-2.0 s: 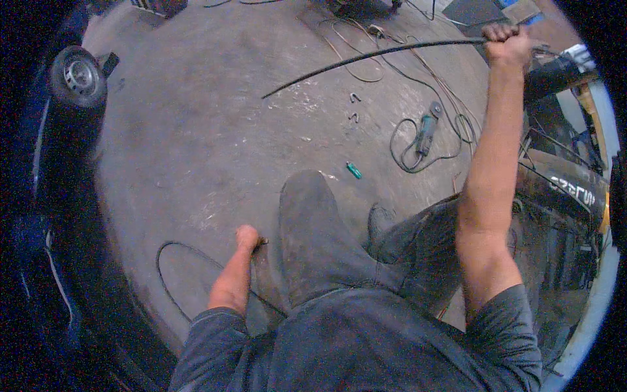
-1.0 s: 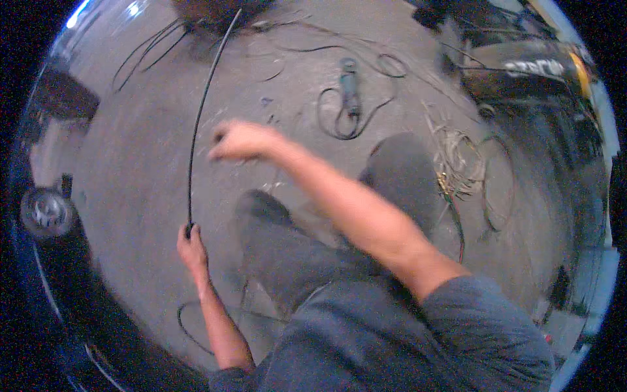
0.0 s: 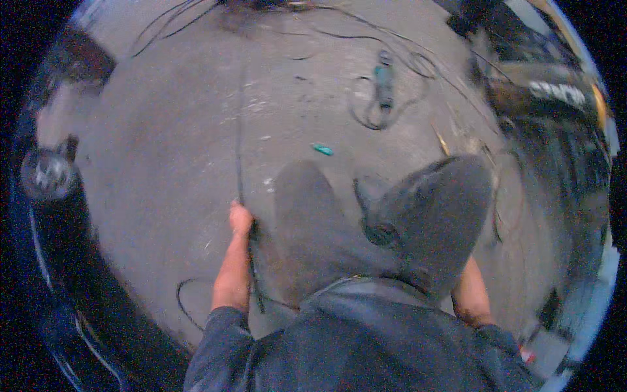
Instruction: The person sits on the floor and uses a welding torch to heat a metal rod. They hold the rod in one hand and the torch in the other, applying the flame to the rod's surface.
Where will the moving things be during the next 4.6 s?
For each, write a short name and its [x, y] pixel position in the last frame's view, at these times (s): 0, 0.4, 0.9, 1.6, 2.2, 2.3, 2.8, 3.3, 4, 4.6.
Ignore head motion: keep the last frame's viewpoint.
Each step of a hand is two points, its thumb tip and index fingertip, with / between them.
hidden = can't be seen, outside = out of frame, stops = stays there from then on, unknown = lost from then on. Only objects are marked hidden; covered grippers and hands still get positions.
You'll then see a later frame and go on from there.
long dark metal rod: [240, 191] [244, 183] [259, 159] [311, 116] [290, 94] stops
brass welding torch: [443, 145] [443, 145] [443, 145] [443, 145] [443, 145] [441, 158] [445, 157] [440, 164] [405, 131] [421, 31]
left hand: [245, 209]/[237, 203] [238, 208]/[233, 201] [231, 211]/[233, 210] [250, 206]/[246, 207] [282, 261]/[274, 254] [271, 277]/[263, 274] [267, 256]/[264, 255] [244, 198]/[243, 196] [435, 148]/[420, 121] [461, 57]/[429, 43]
right hand: [440, 221]/[435, 224] [433, 233]/[431, 234] [419, 221]/[417, 221] [406, 233]/[406, 230] [439, 187]/[445, 176] [442, 190]/[450, 180] [453, 185]/[457, 175] [443, 194]/[442, 197] [452, 185]/[446, 174] [437, 128]/[440, 86]

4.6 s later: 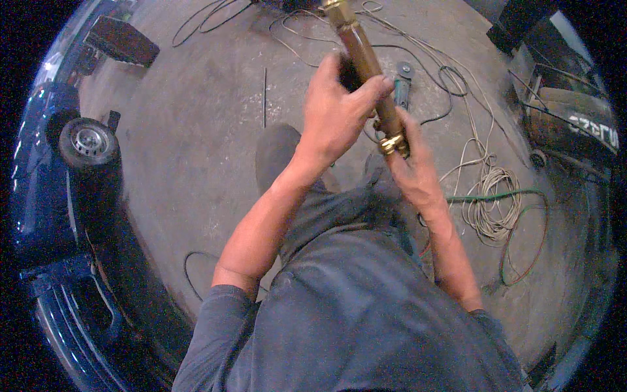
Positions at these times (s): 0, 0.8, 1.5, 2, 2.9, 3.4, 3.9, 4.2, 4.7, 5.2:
brass welding torch: [361, 54] [405, 125] [389, 88] [381, 94] [388, 97] [395, 106] [396, 100] [397, 91] [343, 75] [359, 79]
small green lighter: hidden hidden [351, 132] [342, 121] [298, 72] [285, 38] [329, 107] [355, 155] hidden hidden
left hand: [388, 78]/[365, 66] [334, 162]/[316, 158] [354, 143]/[346, 140] [423, 189]/[436, 160] [321, 81]/[322, 68] [301, 46]/[292, 35] [297, 33]/[284, 26] [368, 163]/[368, 142] [403, 184]/[408, 159] [407, 180]/[403, 161]
right hand: [382, 152]/[394, 109] [435, 217]/[440, 189] [436, 164]/[432, 157] [448, 174]/[433, 170] [432, 190]/[442, 165] [437, 216]/[445, 186] [443, 215]/[446, 186] [450, 189]/[445, 173] [445, 154]/[427, 152] [441, 162]/[425, 154]

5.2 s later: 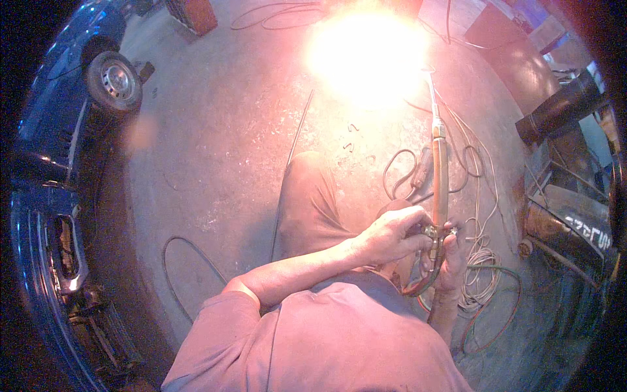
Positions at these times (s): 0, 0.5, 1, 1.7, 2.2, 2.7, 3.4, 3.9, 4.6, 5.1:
left hand: [425, 240]/[427, 225] [429, 242]/[428, 223] [429, 241]/[424, 223] [430, 244]/[426, 227] [434, 240]/[418, 226] [433, 242]/[418, 225] [432, 243]/[420, 226] [432, 243]/[417, 228] [430, 242]/[420, 225] [430, 238]/[415, 227]

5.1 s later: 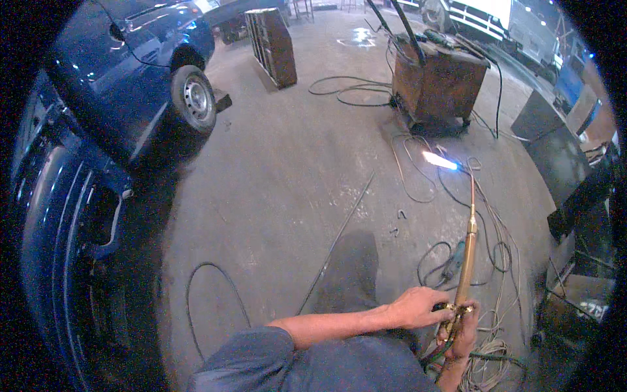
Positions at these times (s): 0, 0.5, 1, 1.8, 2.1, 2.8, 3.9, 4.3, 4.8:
long dark metal rod: [334, 243] [334, 243] [334, 243] [334, 243] [303, 267] [269, 221] [274, 187] [306, 229] [303, 236]
brass welding torch: [468, 255] [470, 252] [480, 244] [479, 247] [476, 247] [473, 247] [471, 252] [477, 248] [474, 247]
left hand: [449, 315]/[438, 305] [448, 313]/[434, 306] [315, 245]/[315, 241] [306, 265]/[312, 274] [280, 285]/[295, 288] [240, 227]/[243, 226] [260, 181]/[264, 180] [263, 247]/[273, 246] [273, 257]/[264, 261]
right hand: [472, 307]/[467, 304] [472, 310]/[465, 304] [475, 310]/[470, 298] [477, 312]/[468, 301] [478, 312]/[470, 302] [455, 316]/[466, 304] [447, 321]/[464, 306] stops

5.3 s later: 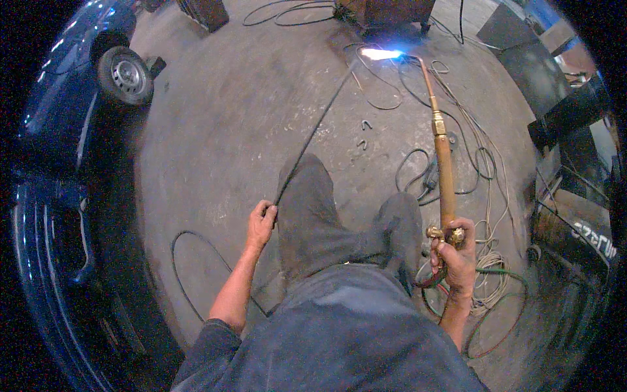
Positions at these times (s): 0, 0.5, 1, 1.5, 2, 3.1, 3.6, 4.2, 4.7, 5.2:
long dark metal rod: [289, 177] [294, 177] [299, 184] [300, 183] [301, 183] [298, 184] [297, 181] stops
brass welding torch: [444, 161] [429, 159] [427, 161] [428, 162] [426, 162] stops
left hand: [274, 208]/[272, 209] [278, 209]/[275, 209] [282, 221]/[278, 222] [282, 220]/[280, 222] [283, 222]/[281, 222] [281, 220]/[280, 220] [278, 220]/[277, 221] [277, 215]/[275, 215] stops

